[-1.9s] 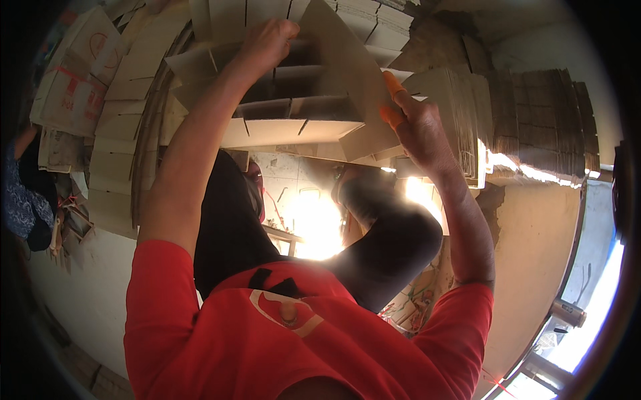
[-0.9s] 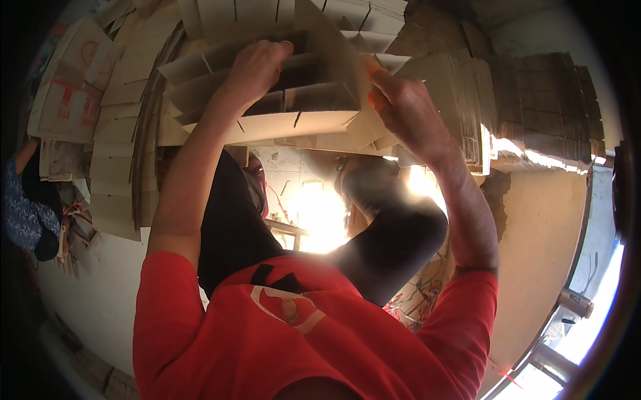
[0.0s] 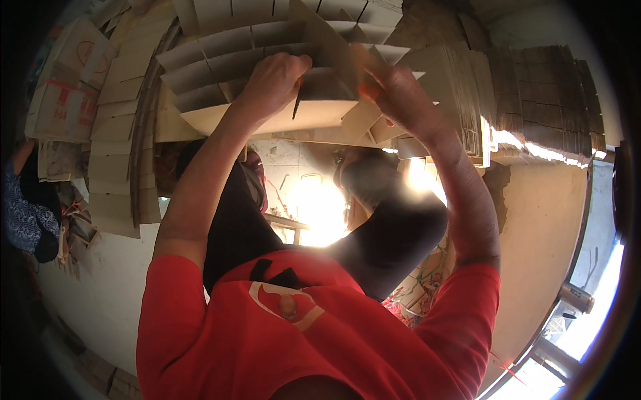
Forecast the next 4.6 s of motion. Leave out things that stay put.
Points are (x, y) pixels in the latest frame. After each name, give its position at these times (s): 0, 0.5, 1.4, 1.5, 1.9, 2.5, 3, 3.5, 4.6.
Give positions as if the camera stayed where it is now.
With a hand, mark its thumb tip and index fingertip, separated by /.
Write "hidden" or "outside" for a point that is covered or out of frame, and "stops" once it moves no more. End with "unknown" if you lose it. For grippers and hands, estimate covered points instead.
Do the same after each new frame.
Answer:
cardboard divider grid: (285, 68) (297, 70) (321, 70) (329, 66) (350, 73) (356, 82) (346, 76) (325, 69) (298, 73)
short slotted cardboard sheet: (339, 58) (343, 62) (354, 64) (363, 62) (386, 72) (387, 84) (384, 78) (356, 74) (342, 66)
left hand: (301, 78)/(308, 66) (324, 109)/(323, 99) (309, 130)/(321, 114) (314, 129)/(330, 108) (316, 140)/(340, 114) (339, 135)/(352, 118) (334, 120)/(337, 117) (303, 109)/(303, 96) (318, 102)/(316, 59)
right hand: (369, 86)/(361, 66) (372, 92)/(366, 55) (361, 136)/(368, 88) (364, 133)/(371, 91) (370, 142)/(379, 94) (363, 141)/(374, 112) (353, 144)/(373, 140) (349, 130)/(353, 129) (449, 118)/(464, 116)

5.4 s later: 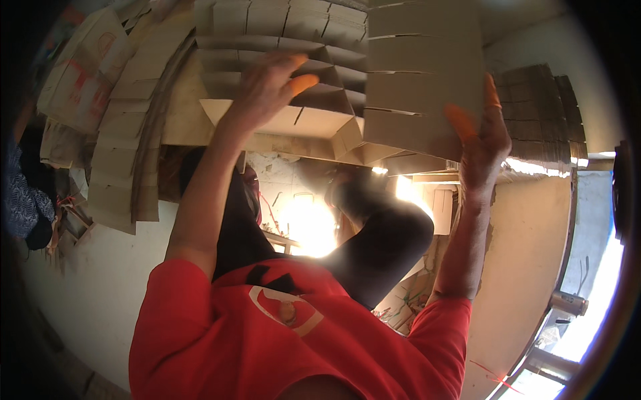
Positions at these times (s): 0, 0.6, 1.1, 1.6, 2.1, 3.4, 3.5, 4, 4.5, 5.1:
cardboard divider grid: (295, 85) (273, 84) (271, 80) (273, 77) (286, 77) (303, 86) (303, 86) (253, 86) (247, 84) (241, 79)
short slotted cardboard sheet: (423, 75) (326, 57) (321, 56) (298, 66) (293, 77) (297, 133) stops
short slotted cardboard sheet: hidden hidden hidden hidden hidden (456, 98) (477, 80) (289, 49) (273, 48) (256, 52)
left hand: (317, 87)/(307, 61) (272, 113)/(275, 106) (272, 111)/(276, 105) (275, 108)/(277, 106) (274, 109)/(278, 103) (232, 104)/(228, 81) (228, 105)/(223, 83) (235, 108)/(235, 101) (235, 108)/(238, 99) (237, 104)/(241, 95)
right hand: (453, 108)/(482, 77) (366, 78)/(382, 35) (359, 72)/(372, 32) (318, 96)/(318, 51) (300, 125)/(301, 75) (475, 120)/(477, 121) (488, 104)/(494, 102) (329, 37)/(336, 7) (302, 34)/(309, 6) (279, 32)/(280, 3)

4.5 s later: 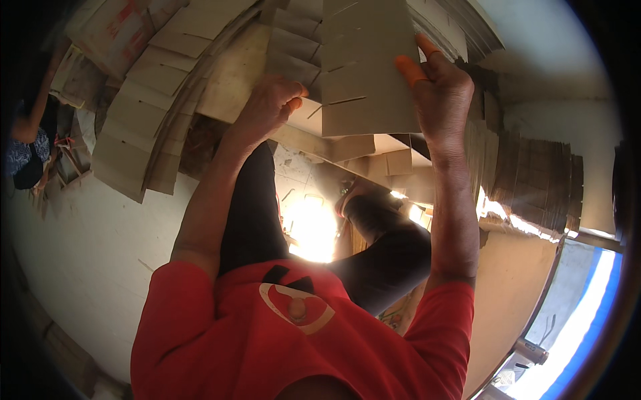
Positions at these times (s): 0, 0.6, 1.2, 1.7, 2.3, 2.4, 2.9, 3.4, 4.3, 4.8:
cardboard divider grid: (312, 80) (307, 73) (351, 87) (353, 90) (388, 112) (390, 117) (377, 140) (406, 69) (159, 71) (186, 39)
short slotted cardboard sheet: (407, 117) (407, 117) (407, 117) (407, 117) (410, 126) (411, 132) hidden hidden hidden hidden
short slotted cardboard sheet: (353, 147) (353, 147) (353, 147) (353, 147) (376, 117) hidden hidden hidden hidden hidden
short slotted cardboard sheet: (369, 62) (354, 59) (330, 67) (320, 83) (332, 92) hidden hidden hidden hidden hidden
left hand: (296, 101)/(303, 93) (300, 97)/(307, 91) (304, 97)/(309, 91) (301, 99)/(309, 89) (311, 113)/(340, 84) (315, 109)/(354, 75) (327, 97)/(339, 83) (282, 54)/(294, 25) (180, 67)/(182, 63) (285, 56)/(277, 41)
right hand: (404, 62)/(417, 39) (385, 51)/(394, 23) (348, 62)/(354, 58) (326, 83)/(326, 80) (344, 85)/(350, 81) (357, 90)/(357, 76) (471, 201)/(477, 192) (474, 202)/(470, 201) (455, 183)/(470, 176) (471, 176)/(470, 189)

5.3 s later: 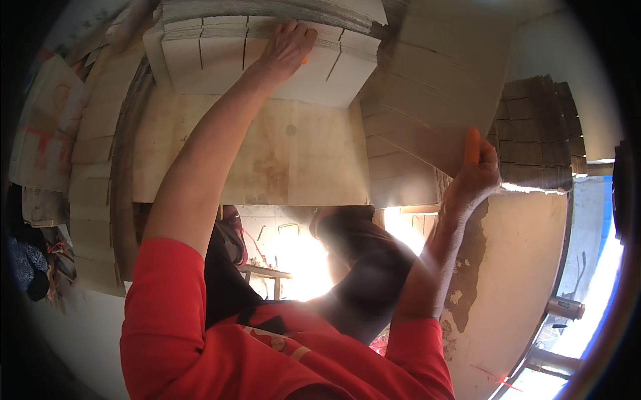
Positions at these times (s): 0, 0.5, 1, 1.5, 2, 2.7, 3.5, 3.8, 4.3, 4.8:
short slotted cardboard sheet: (441, 85) (407, 80) (393, 84) (396, 92) (397, 70) (393, 69) (388, 80) (389, 77) (391, 77) (389, 69)
long slotted cardboard strip: (260, 68) (254, 82) (260, 112) (291, 153) (302, 153) (303, 156) (303, 162) (301, 163) (304, 167) (302, 156)
long slotted cardboard strip: hidden hidden hidden (269, 68) (269, 68) (263, 69) (270, 87) (271, 77) (291, 92) (291, 115)
left hand: (302, 53)/(307, 40) (303, 71)/(310, 72) (327, 109)/(336, 110) (348, 151)/(352, 135) (299, 51)/(309, 40) (305, 50)/(316, 47) (323, 74)/(336, 73) (326, 84)/(341, 83) (346, 102)/(358, 104) (347, 131)/(357, 126)
right hand: (476, 133)/(471, 133) (436, 116)/(443, 105) (416, 121)/(424, 111) (399, 134)/(404, 124) (399, 128)/(407, 117) (399, 127)/(412, 108) (396, 135)/(410, 114) (398, 137)/(407, 125) (393, 135)/(403, 128) (381, 135)/(402, 114)

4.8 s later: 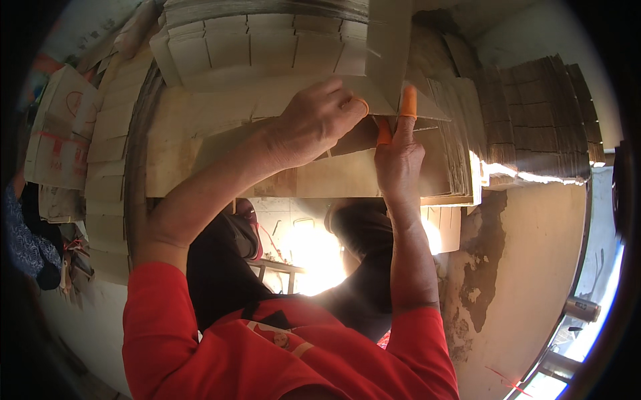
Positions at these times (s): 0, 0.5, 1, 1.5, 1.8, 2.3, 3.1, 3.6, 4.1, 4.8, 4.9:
short slotted cardboard sheet: (389, 55) (376, 57) (372, 59) (373, 64) (372, 66) (371, 66) (364, 69) (374, 75) (370, 77) (367, 81) (367, 82)
long slotted cardboard strip: (306, 148) (300, 159) (301, 173) (301, 178) (296, 184) (294, 187) (292, 183) (300, 182) (296, 189) stops
long slotted cardboard strip: (280, 105) (294, 121) (294, 137) (292, 145) (289, 152) (287, 160) (286, 163) (295, 153) (288, 158) (289, 161) (289, 165)
long slotted cardboard strip: (270, 55) (270, 55) (254, 62) (249, 81) (241, 80) (237, 93) (260, 124) (291, 120) (289, 126) (288, 129) (287, 132)
long slotted cardboard strip: hidden hidden hidden hidden hidden hidden (249, 60) (249, 60) (247, 63) (254, 72) (253, 77)
left hand: (346, 120)/(355, 113) (311, 54)/(318, 33) (301, 47)/(313, 43) (315, 59)/(323, 59) (316, 63)/(326, 64) (314, 69)/(324, 70) (331, 106)/(334, 95) (313, 48)/(315, 27) (305, 44)/(311, 39) (312, 48)/(317, 46) (314, 51)/(318, 48)
right hand: (384, 123)/(404, 100) (390, 128)/(399, 101) (390, 128)/(401, 100) (391, 133)/(402, 106) (393, 136)/(405, 107) (392, 142)/(407, 110) (382, 144)/(392, 114) (390, 145)/(400, 113) (389, 148)/(398, 115) (389, 155)/(395, 121) (389, 155)/(396, 122)

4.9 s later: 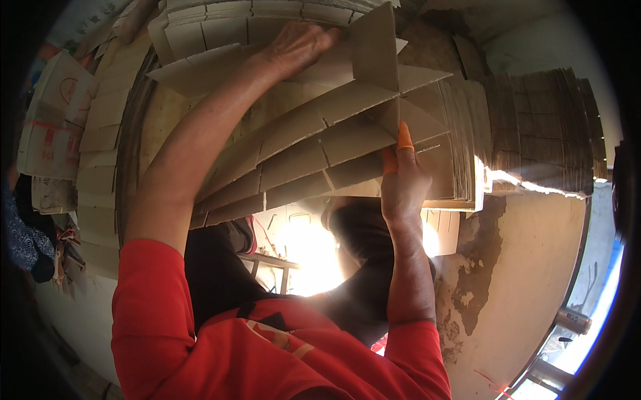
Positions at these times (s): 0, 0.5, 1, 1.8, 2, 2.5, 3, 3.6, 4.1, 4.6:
short slotted cardboard sheet: (379, 78) (383, 87) (376, 100) (363, 203) stops
long slotted cardboard strip: (295, 190) (301, 192) (299, 193) (276, 178) (276, 178) (276, 178) (272, 174) (272, 171) (272, 172) (278, 168)
long slotted cardboard strip: (292, 164) (302, 171) (302, 176) (247, 173) stops
long slotted cardboard strip: (290, 126) (293, 126) (292, 134) (274, 117) (254, 94) stops
long slotted cardboard strip: (255, 65) (264, 75) (258, 85) (238, 74) stops
short slotted cardboard sheet: hidden hidden hidden (426, 142) (426, 142) (436, 149) (379, 189) (324, 183) (318, 173) (304, 136)
left hand: (322, 42)/(326, 39) (319, 57)/(327, 52) (311, 69)/(315, 66) (252, 113)/(251, 91) (220, 130)/(216, 120) (223, 127)/(218, 99) (244, 174)/(240, 165) (260, 169)/(255, 161) (260, 165)/(245, 167) (265, 167)/(261, 158)
right hand: (395, 155)/(405, 122) (398, 161)/(409, 127) (396, 173)/(401, 138) (399, 141)/(407, 117) (450, 161)/(465, 138) (459, 169)/(471, 165) (470, 158)/(488, 118) (432, 166)/(443, 124) (426, 162)/(441, 116) (382, 155)/(375, 137)

